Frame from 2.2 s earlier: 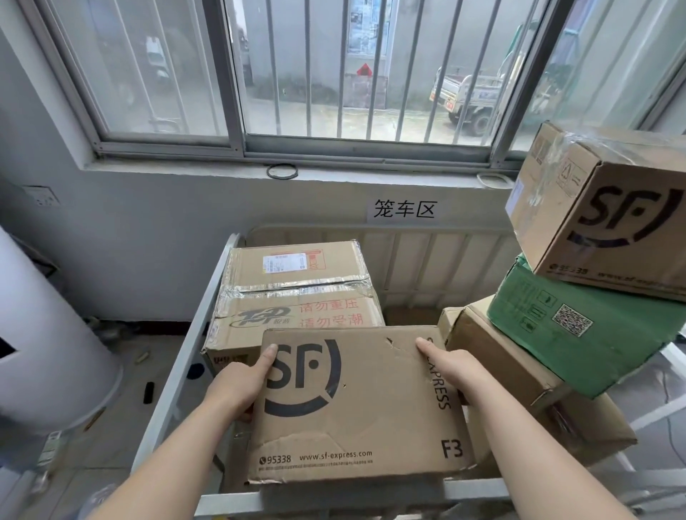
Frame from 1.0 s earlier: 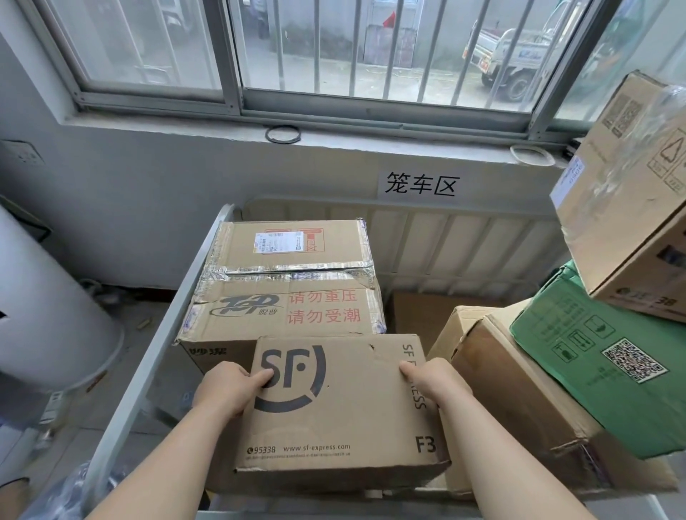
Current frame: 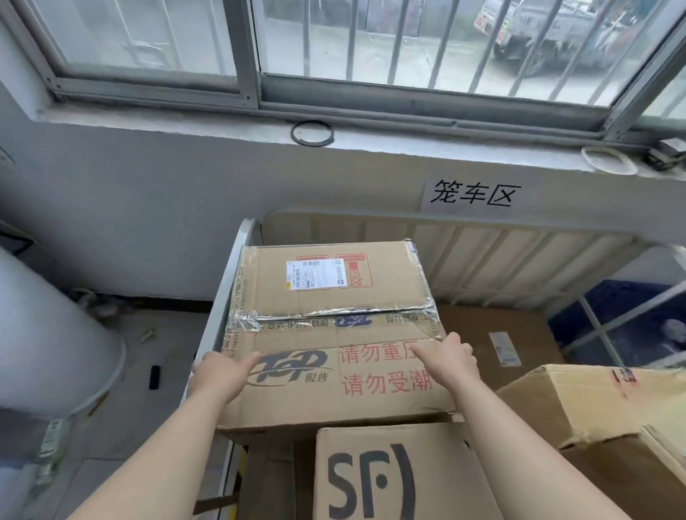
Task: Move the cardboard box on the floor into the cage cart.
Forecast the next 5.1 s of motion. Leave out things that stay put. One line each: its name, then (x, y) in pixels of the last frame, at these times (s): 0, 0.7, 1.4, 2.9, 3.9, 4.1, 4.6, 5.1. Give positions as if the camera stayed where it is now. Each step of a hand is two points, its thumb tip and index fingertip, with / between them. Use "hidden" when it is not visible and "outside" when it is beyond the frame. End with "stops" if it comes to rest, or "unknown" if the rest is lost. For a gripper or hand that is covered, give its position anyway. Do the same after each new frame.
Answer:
TOP carton with red lettering: (332, 335) (352, 312) (358, 302) (391, 272) (355, 260) (354, 273) (353, 285) (360, 296)
left hand: (259, 349)/(214, 360) (292, 306)/(255, 308) (297, 299)/(268, 301) (314, 301)/(288, 293) (289, 299)/(266, 294) (286, 312)/(266, 305) (283, 323)/(265, 316) (284, 330)/(263, 325)
right hand: (414, 343)/(447, 341) (408, 300)/(435, 309) (417, 299)/(446, 304) (488, 293)/(498, 304) (446, 280)/(451, 291) (448, 293)/(448, 305) (449, 300)/(439, 313) (456, 310)/(447, 325)

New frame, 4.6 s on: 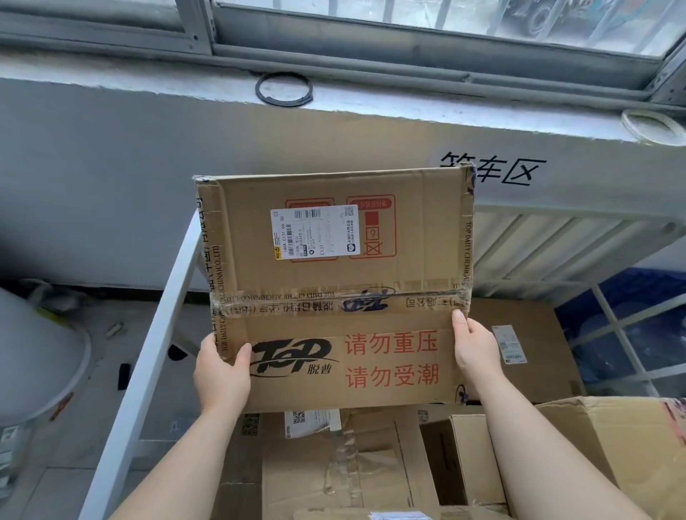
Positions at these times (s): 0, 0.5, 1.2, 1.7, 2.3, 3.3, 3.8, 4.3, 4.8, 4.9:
TOP carton with red lettering: (338, 289) (346, 305) (349, 307) (357, 302) (361, 303) (396, 276) (371, 294) (362, 340) (377, 349) (382, 347)
left hand: (246, 343)/(224, 332) (247, 353)/(222, 344) (239, 337)/(227, 333) (255, 321)/(246, 330) (250, 319)/(249, 335) (237, 278)/(249, 290) (188, 289)/(203, 299) (216, 341)/(230, 347) (256, 336)/(266, 328) (272, 310)/(278, 302)
right hand: (459, 309)/(444, 323) (468, 323)/(455, 340) (474, 314)/(465, 327) (472, 305)/(471, 327) (470, 308)/(472, 330) (519, 245)/(502, 285) (519, 253)/(491, 300) (492, 331)/(482, 354) (490, 339)/(490, 346) (499, 329)/(503, 334)

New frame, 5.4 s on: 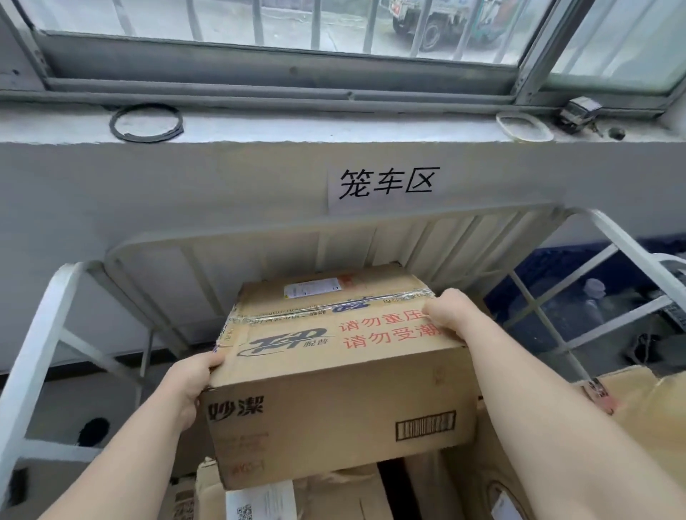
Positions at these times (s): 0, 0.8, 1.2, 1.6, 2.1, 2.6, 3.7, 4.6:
TOP carton with red lettering: (338, 370) (335, 377) (364, 371) (359, 373) (366, 362) (366, 362) (366, 362) (354, 376)
worn taped box with two labels: (305, 495) (305, 495) (305, 495) (305, 495) (305, 495) (305, 495) outside outside
left hand: (225, 355)/(232, 359) (233, 337)/(244, 348) (259, 333)/(274, 346) (252, 323)/(271, 340) (255, 382)/(239, 389) (243, 472)/(200, 457) (195, 476)/(150, 469) (249, 314)/(237, 334)
right hand: (429, 308)/(434, 311) (414, 303)/(420, 308) (448, 303)/(453, 306) (422, 298)/(448, 293) (365, 367)/(397, 373) (322, 460)/(368, 438) (254, 511)/(327, 480) (405, 305)/(433, 306)

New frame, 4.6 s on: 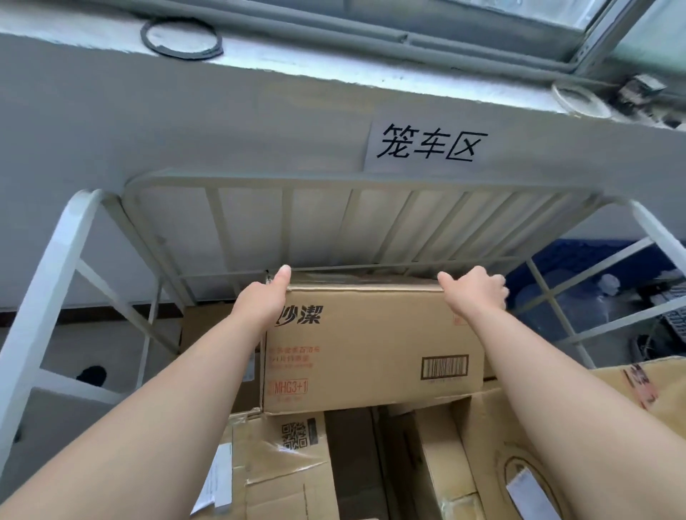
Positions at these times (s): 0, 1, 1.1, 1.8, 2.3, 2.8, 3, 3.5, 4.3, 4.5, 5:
TOP carton with red lettering: (373, 343) (386, 328) (385, 327) (378, 333) (368, 321) (402, 271) (409, 289) (443, 288) (397, 310) (395, 315) (398, 322)
left hand: (284, 264)/(264, 286) (263, 310)/(279, 335) (256, 319)/(274, 343) (266, 339)/(274, 330) (269, 344)/(271, 329) (318, 346)/(300, 319) (333, 347)/(314, 316) (371, 317)/(353, 287) (340, 340)/(323, 312) (342, 347)/(323, 315) (343, 364)/(325, 332)
right hand: (445, 272)/(471, 277) (523, 294)/(550, 308) (526, 295)/(554, 312) (503, 305)/(507, 310) (489, 291)/(503, 309) (548, 273)/(567, 303) (543, 278)/(559, 302) (574, 282)/(597, 305) (454, 306)/(507, 327) (448, 310)/(498, 331) unknown

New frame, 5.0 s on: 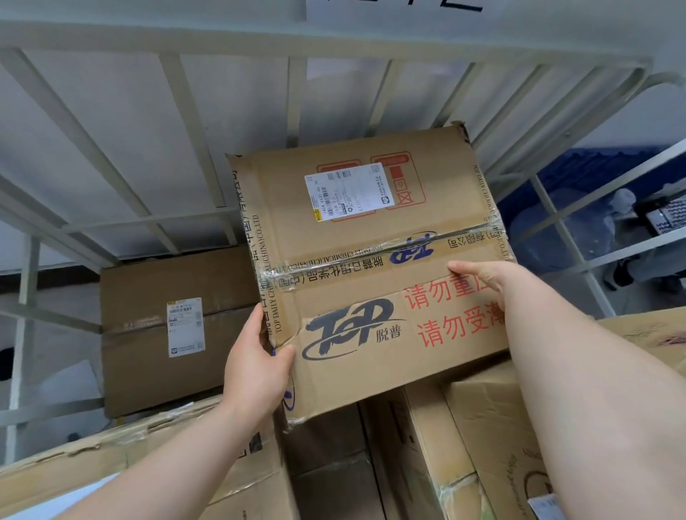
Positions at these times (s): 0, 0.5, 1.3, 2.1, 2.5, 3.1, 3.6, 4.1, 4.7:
TOP carton with red lettering: (375, 270) (379, 276) (368, 281) (414, 270) (445, 260) (463, 268) stops
left hand: (296, 338)/(269, 294) (292, 321)/(291, 304) (297, 314)/(295, 308) (328, 276)/(326, 258) (341, 284)/(334, 268) (292, 281)/(286, 267) (168, 388)/(168, 352) unknown

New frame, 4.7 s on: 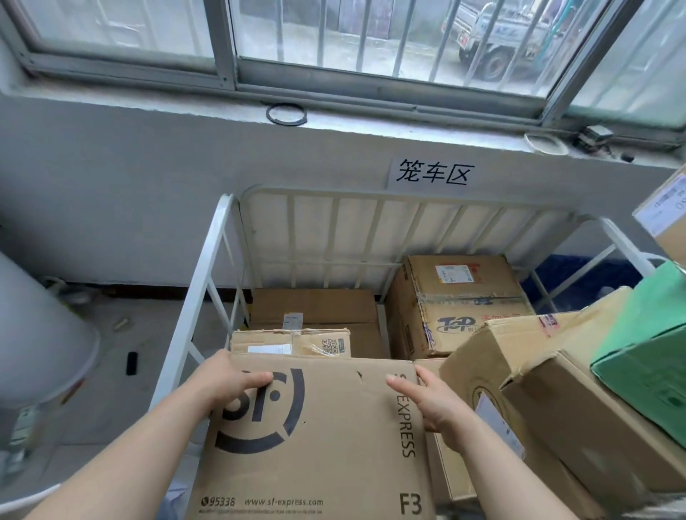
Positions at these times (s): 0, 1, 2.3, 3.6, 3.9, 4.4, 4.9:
brown SF Express F3 box: (316, 442) (305, 382) (436, 278) (454, 282) stops
worn taped box with two labels: (292, 345) (292, 345) (292, 345) (292, 371) (292, 379) (312, 328) (305, 317)
left hand: (272, 370)/(258, 363) (244, 383)/(231, 384) (392, 264)/(392, 258) (255, 379)/(229, 384) (253, 398)/(231, 403) (288, 314)/(266, 302) (283, 352)/(233, 344)
right hand: (385, 380)/(393, 371) (376, 388)/(388, 378) (486, 276)/(503, 274) (347, 367)/(363, 366) (347, 390)/(354, 389) (358, 343)/(359, 346) (350, 322)/(360, 294)

